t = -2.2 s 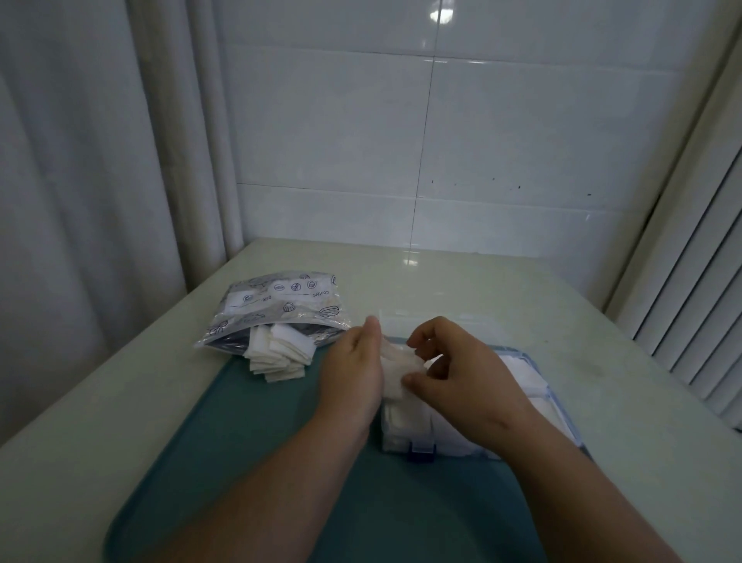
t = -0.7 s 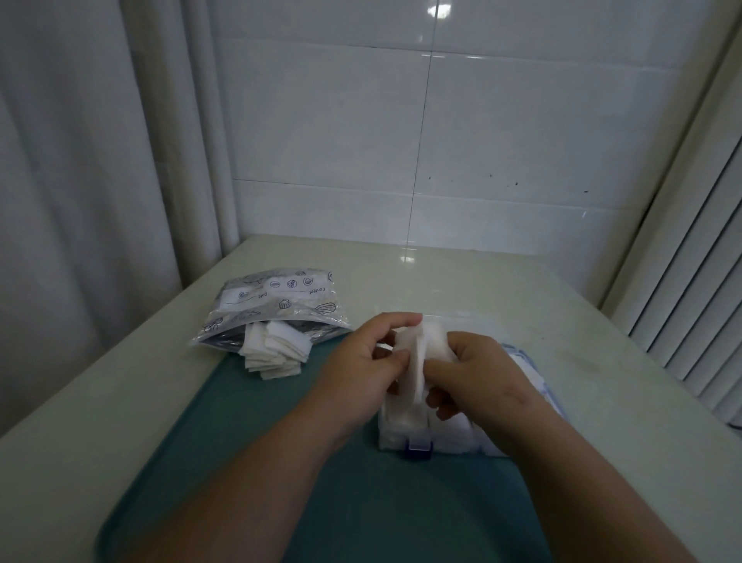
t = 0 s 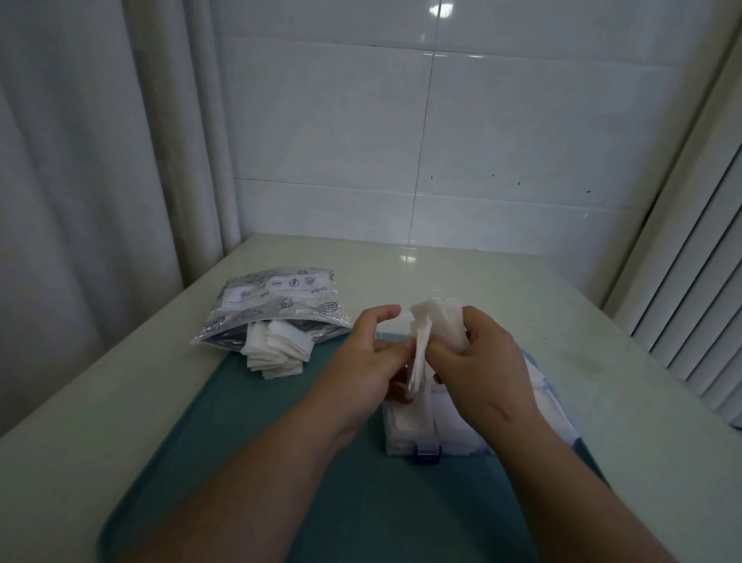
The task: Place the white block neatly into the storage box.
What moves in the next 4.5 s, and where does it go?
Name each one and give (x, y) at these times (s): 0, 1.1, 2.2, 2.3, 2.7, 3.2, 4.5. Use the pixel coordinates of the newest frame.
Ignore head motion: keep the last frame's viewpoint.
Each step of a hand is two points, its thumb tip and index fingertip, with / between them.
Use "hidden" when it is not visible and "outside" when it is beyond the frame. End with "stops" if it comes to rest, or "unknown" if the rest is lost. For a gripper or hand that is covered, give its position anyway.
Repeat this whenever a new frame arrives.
stack of white cotton pads: (431, 337) (411, 338) (415, 348) (416, 348) (406, 348) (399, 361) (407, 374)
left hand: (415, 335)/(410, 306) (393, 327)/(385, 297) (392, 335)/(394, 324) (394, 336)/(394, 327) (391, 336)/(387, 299) (381, 311)/(391, 321) (373, 335)/(392, 320)
right hand: (424, 329)/(434, 332) (415, 333)/(426, 320) (421, 335)/(423, 327) (424, 336)/(420, 324) (428, 336)/(411, 324) (414, 354)/(413, 345) (412, 374)/(418, 356)

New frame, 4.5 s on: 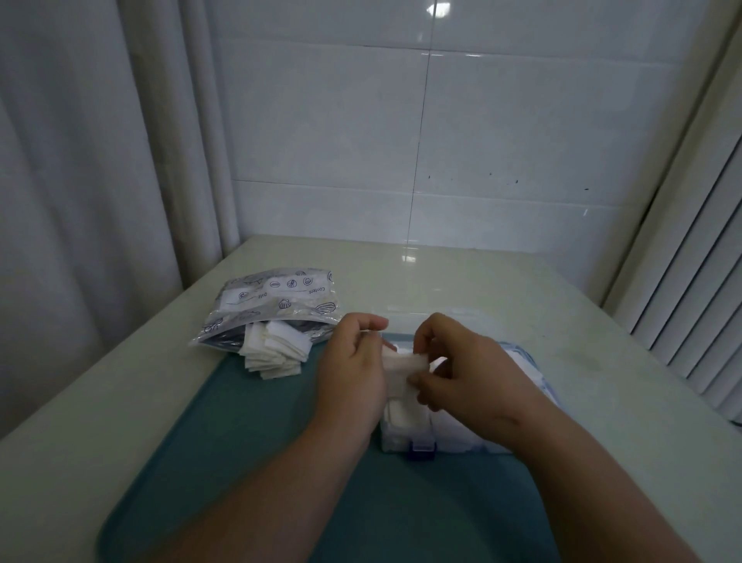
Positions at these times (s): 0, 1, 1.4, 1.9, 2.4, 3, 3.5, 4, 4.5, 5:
stack of white cotton pads: (403, 373) (441, 355) (463, 387) (449, 404) (442, 407) (431, 396) stops
stack of white cotton pads: (285, 338) (285, 338) (285, 338) (285, 338) (285, 338) (285, 338) (285, 338) (285, 338) (295, 340) (304, 342)
clear plastic storage box with blue latches: (470, 400) (470, 400) (470, 400) (466, 402) (464, 401) (452, 391) stops
left hand: (370, 335)/(388, 319) (431, 343)/(410, 315) (441, 373)/(446, 370) (430, 374)/(442, 376) (442, 405)/(435, 382) (434, 404)/(420, 372) (428, 404)/(417, 378) (405, 360)/(412, 353) (299, 347)/(302, 332) (304, 333)/(295, 332)
right hand: (408, 373)/(414, 355) (448, 345)/(456, 347) (468, 383)/(470, 382) (453, 404)/(458, 400) (443, 409)/(450, 404) (440, 405)/(429, 377) (434, 405)/(430, 379) (439, 368)/(431, 371) (428, 360)/(424, 368) (422, 359)/(421, 369)

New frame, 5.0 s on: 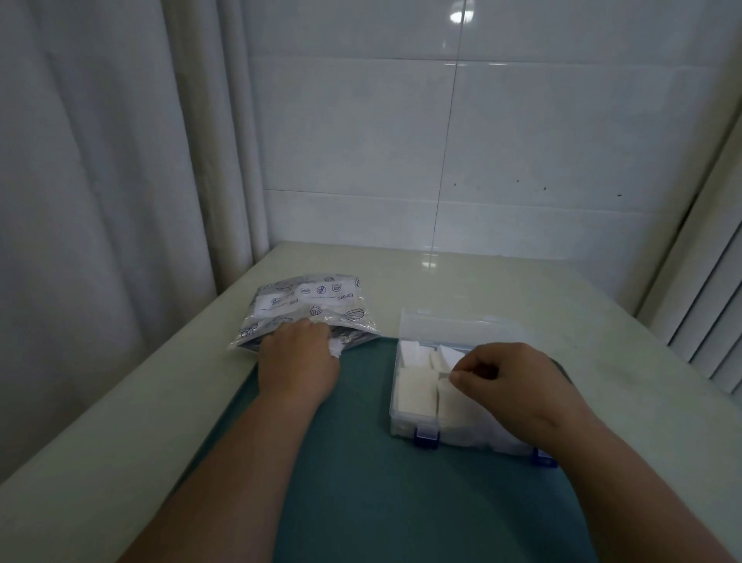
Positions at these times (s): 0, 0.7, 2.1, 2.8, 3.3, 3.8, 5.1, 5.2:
stack of white cotton pads: (335, 347) (331, 326) (405, 370) (425, 348) (461, 348) (510, 394) (503, 414) (503, 412)
left hand: (335, 338)/(326, 337) (328, 326)/(327, 326) (379, 330)/(388, 349) (414, 336)/(408, 324) (447, 340)/(430, 329) (494, 376)/(505, 377) (505, 407)/(492, 388) (504, 404)/(487, 396)
right hand: (453, 366)/(452, 376) (449, 366)/(448, 376) (422, 366)/(411, 338) (441, 349)/(454, 342) (477, 356)/(480, 355) (520, 385)/(516, 383) (506, 406)/(503, 390) (509, 402)/(505, 389)

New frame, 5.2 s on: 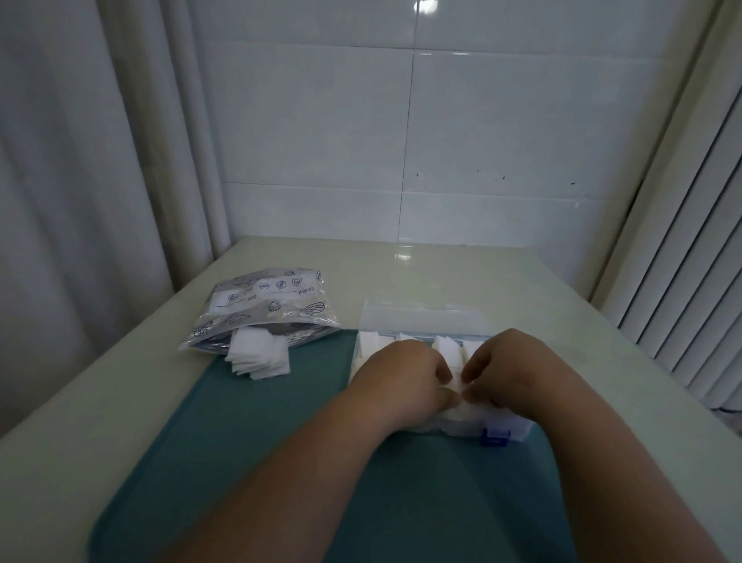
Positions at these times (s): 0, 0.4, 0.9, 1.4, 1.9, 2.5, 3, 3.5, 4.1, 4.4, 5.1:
stack of white cotton pads: (255, 348) (255, 348) (264, 348) (272, 348) (286, 329) (350, 346) (359, 357) (361, 360) (362, 354) (366, 367) (397, 313)
left hand: (458, 389)/(443, 382) (404, 350)/(406, 341) (270, 358)/(288, 339) (261, 353)/(279, 334) (256, 328)/(285, 300) (329, 340)/(349, 320) (343, 308)/(363, 321) (341, 317)/(358, 334) (336, 307)/(356, 330) (339, 316)/(352, 337) (387, 315)/(365, 279)
right hand: (462, 386)/(460, 375) (441, 361)/(436, 351) (406, 355)/(401, 344) (407, 357)/(401, 346) (407, 353)/(400, 343) (367, 344)/(379, 304) (363, 363)/(377, 339) (369, 349)/(368, 338) (375, 345)/(376, 342) (369, 356)/(375, 350) (416, 320)/(429, 316)

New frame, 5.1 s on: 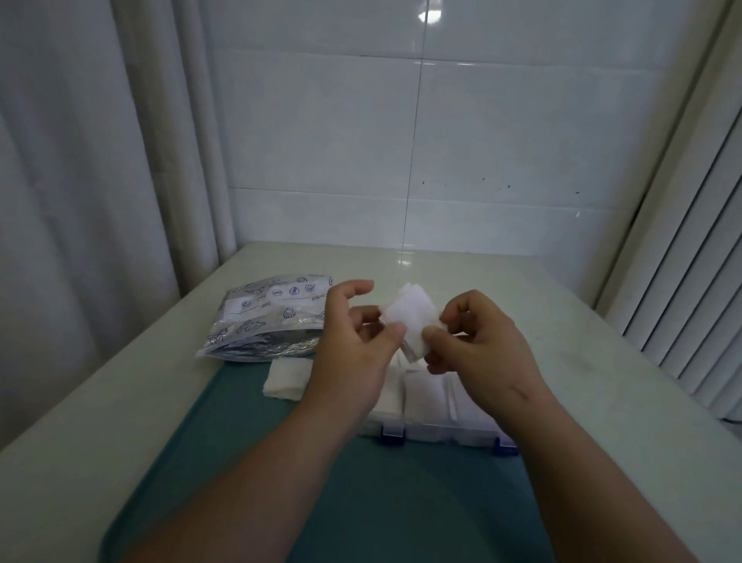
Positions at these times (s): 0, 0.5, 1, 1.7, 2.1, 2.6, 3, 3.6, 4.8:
stack of white cotton pads: (410, 320) (485, 356) (518, 395) (513, 406) (510, 408) (509, 409) (488, 398) (488, 391) (488, 401)
clear plastic storage box with blue latches: (446, 389) (446, 389) (446, 389) (446, 389) (446, 389) (446, 391) (426, 383) stops
left hand: (400, 323)/(378, 287) (472, 336)/(466, 340) (498, 372)/(507, 369) (508, 408)/(502, 376) (511, 416)/(497, 384) (512, 415)/(494, 384) (485, 404)/(475, 376) (460, 374)/(459, 352) (484, 395)/(473, 385)
right hand: (429, 328)/(442, 324) (488, 341)/(490, 342) (515, 381)/(514, 374) (512, 403)/(518, 378) (516, 416)/(518, 389) (514, 414)/(518, 389) (496, 397)/(498, 379) (500, 370)/(500, 369) (495, 396)/(483, 379)

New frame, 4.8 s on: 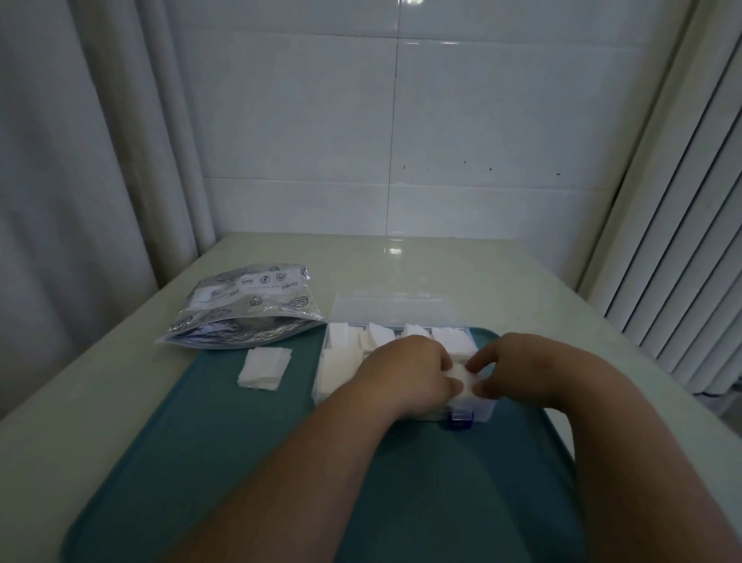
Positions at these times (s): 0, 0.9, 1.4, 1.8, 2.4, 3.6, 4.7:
stack of white cotton pads: (265, 368) (265, 368) (275, 352) (282, 339) (294, 318) (352, 344) (350, 350)
left hand: (459, 377)/(450, 368) (438, 352)/(429, 334) (299, 339)/(306, 337) (273, 348)/(268, 329) (285, 328)/(288, 287) (337, 342)/(344, 321) (342, 324)/(345, 335)
right hand: (471, 378)/(460, 362) (474, 340)/(458, 340) (410, 333)/(397, 328) (393, 341)/(382, 328) (392, 338)/(382, 326) (370, 343)/(374, 329) (360, 352)/(362, 328)

